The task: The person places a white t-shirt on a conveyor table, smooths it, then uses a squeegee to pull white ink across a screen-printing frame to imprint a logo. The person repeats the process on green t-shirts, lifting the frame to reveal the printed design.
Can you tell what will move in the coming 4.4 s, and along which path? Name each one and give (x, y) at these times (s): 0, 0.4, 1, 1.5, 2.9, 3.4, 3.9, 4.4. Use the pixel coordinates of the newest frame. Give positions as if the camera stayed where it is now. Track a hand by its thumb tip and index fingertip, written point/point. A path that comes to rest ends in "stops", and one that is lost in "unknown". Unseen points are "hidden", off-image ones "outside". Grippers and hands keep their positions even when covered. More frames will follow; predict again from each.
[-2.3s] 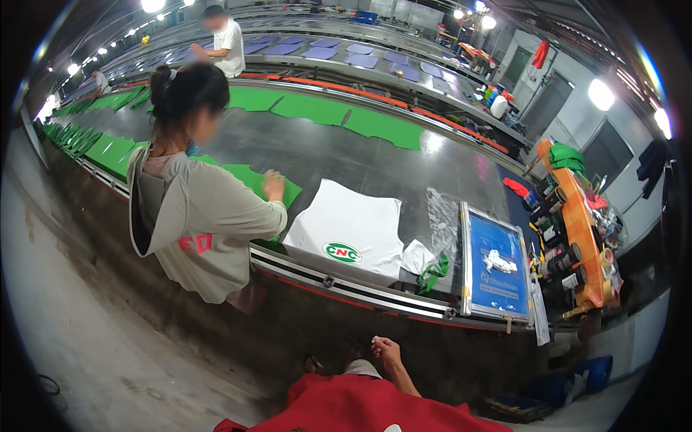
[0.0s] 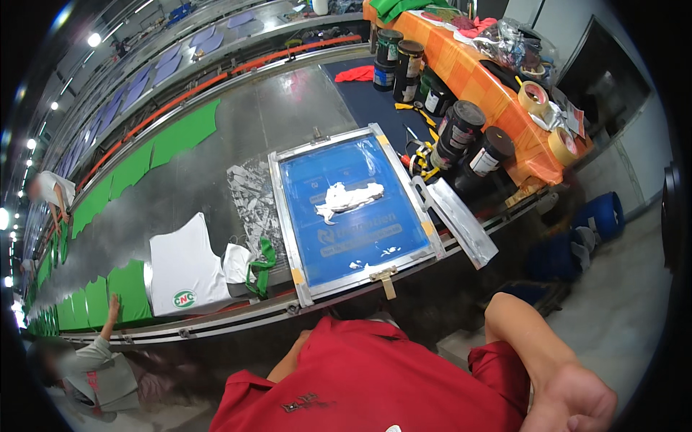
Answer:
blue screen-printing frame: (353, 210) (353, 210) (353, 210) (353, 210) (319, 194) (317, 207) stops
metal squeegee with orange blade: (462, 222) (462, 222) (453, 219) (465, 217) (423, 166) (400, 173) (393, 177) (394, 182)
left hand: (312, 327)/(310, 333) (314, 331)/(313, 336) (321, 335)/(321, 340) (322, 333)/(327, 342) (231, 236)/(243, 230) (230, 240)/(241, 244) (233, 253)/(245, 256) (246, 254)/(237, 257)

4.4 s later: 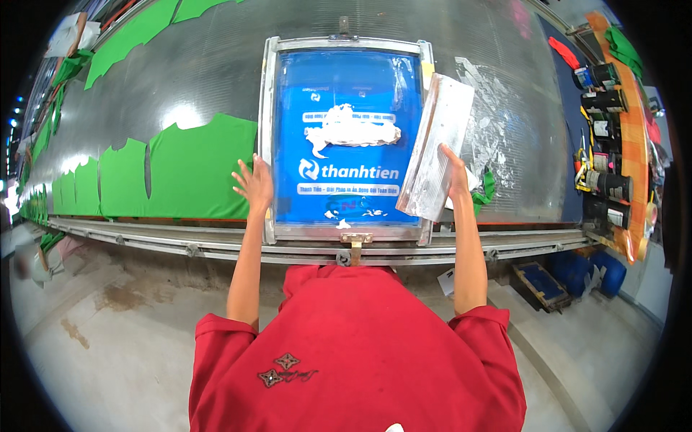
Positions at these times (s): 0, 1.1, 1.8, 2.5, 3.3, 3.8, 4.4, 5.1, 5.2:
metal squeegee with orange blade: (437, 148) (430, 191) (362, 161) (369, 170) (431, 208) (419, 230) (422, 221) (420, 267) (424, 272)
left hand: (259, 159)/(253, 156) (259, 195)/(249, 185) (230, 221)/(216, 216) (230, 221)/(218, 216) stops
right hand: (444, 146)/(434, 144) (427, 208)/(442, 202) (366, 202)/(376, 194) (375, 205)/(389, 195) (427, 226)/(437, 214) (419, 244)/(425, 232) (422, 230)/(431, 222) (425, 272)/(431, 269) (427, 275)/(432, 274)

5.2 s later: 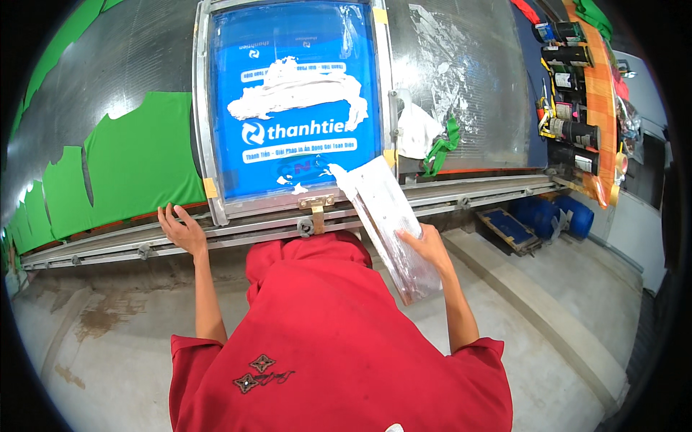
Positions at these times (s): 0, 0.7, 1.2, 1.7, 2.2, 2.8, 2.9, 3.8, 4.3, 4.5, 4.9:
metal squeegee with orange blade: (393, 229) (368, 207) (385, 230) (303, 109) (292, 59) (292, 65) (293, 75) (294, 88) (305, 182) (305, 174) (302, 172)
left hand: (177, 207)/(170, 204) (177, 207)/(169, 204) (175, 209)/(167, 206) (259, 123)/(255, 98) (241, 71)/(235, 66) (240, 75)/(242, 64) (237, 90)/(243, 77) (242, 99)/(242, 90) (253, 192)/(256, 178) (249, 186)/(252, 173) (244, 184)/(245, 171)
right hand: (401, 234)/(404, 231) (396, 232)/(380, 207) (414, 252)/(390, 231) (337, 123)/(322, 103) (347, 62)/(349, 54) (352, 66)/(347, 55) (353, 77)/(348, 66) (350, 88)/(349, 79) (364, 178)/(358, 167) (362, 171)/(359, 160) (366, 161)/(357, 152)

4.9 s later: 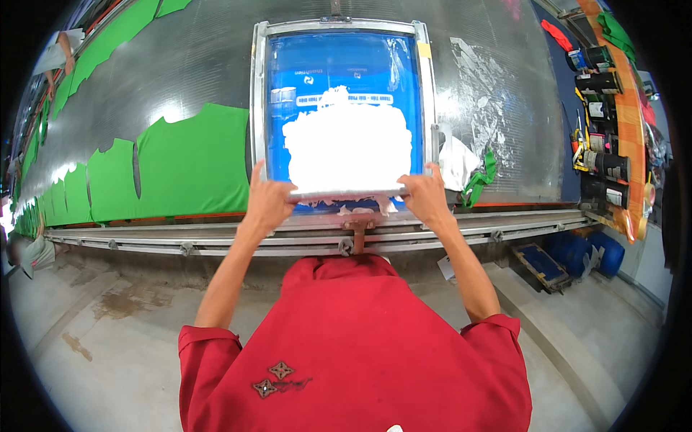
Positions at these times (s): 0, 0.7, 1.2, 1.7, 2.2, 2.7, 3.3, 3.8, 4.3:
metal squeegee with orange blade: (348, 194) (346, 105) (346, 197) (347, 207) (349, 208) (347, 129) (349, 209) (349, 181) (347, 184)
left hand: (294, 199)/(295, 188) (297, 112)/(293, 106) (291, 204)/(298, 193) (291, 215)/(299, 202) (291, 213)/(297, 200) (292, 137)/(295, 124) (295, 210)/(300, 199) (341, 192)/(338, 177) (348, 189)/(340, 178)
right hand: (408, 189)/(401, 181) (407, 108)/(405, 106) (407, 197)/(399, 189) (405, 211)/(399, 202) (413, 208)/(406, 198) (406, 132)/(402, 124) (408, 206)/(401, 198) (363, 187)/(366, 168) (351, 178)/(361, 171)

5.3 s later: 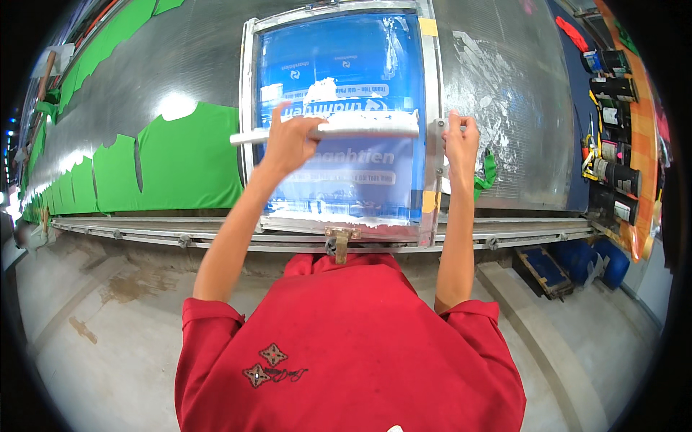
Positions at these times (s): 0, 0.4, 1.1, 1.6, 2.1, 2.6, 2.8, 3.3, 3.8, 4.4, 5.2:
blue screen-printing frame: (339, 124) (328, 120) (194, 140) (194, 136) (193, 136) (180, 147) stops
metal squeegee with orange blade: (324, 132) (322, 227) (192, 212) (190, 209) (189, 208) (198, 208) (196, 211) (189, 138) (190, 141) (194, 218) (186, 146)
left hand: (314, 141)/(326, 127) (312, 241)/(325, 224) (185, 219)/(191, 209) (181, 214)/(187, 205) (183, 213)/(187, 203) (173, 212)/(170, 199) (164, 213)/(169, 205) (162, 149)/(164, 143) (163, 149)/(165, 143) (168, 223)/(169, 213) (161, 155)/(164, 149)
right hand: (453, 110)/(451, 124) (454, 116)/(450, 128) (271, 117)/(277, 124) (262, 119)/(269, 125) (254, 121)/(266, 124) (234, 212)/(231, 201) (237, 211)/(233, 203) (229, 135)/(227, 131) (227, 136)/(227, 131) (235, 226)/(226, 214) (219, 139)/(221, 136)

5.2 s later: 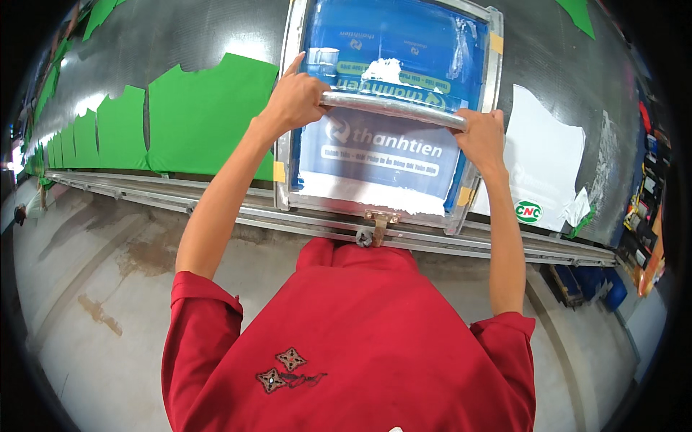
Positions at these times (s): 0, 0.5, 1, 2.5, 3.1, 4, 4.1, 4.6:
blue screen-printing frame: (385, 110) (385, 110) (385, 110) (400, 106) (311, 96) (205, 93) (225, 94) (247, 68)
metal squeegee with orange blade: (389, 109) (387, 137) (381, 186) (384, 121) (301, 199) (205, 175) (215, 174) (209, 178)
left hand: (324, 104)/(327, 96) (319, 132)/(329, 122) (323, 177)/(321, 166) (372, 125)/(390, 115) (292, 205)/(307, 194) (197, 181)/(205, 168) (201, 180)/(212, 169) (192, 177)/(199, 168)
right hand: (455, 126)/(458, 122) (454, 156)/(452, 142) (436, 200)/(441, 190) (512, 121)/(505, 132) (457, 102)/(454, 112) (303, 81)/(309, 86) (308, 86)/(313, 90) (290, 95)/(297, 90)

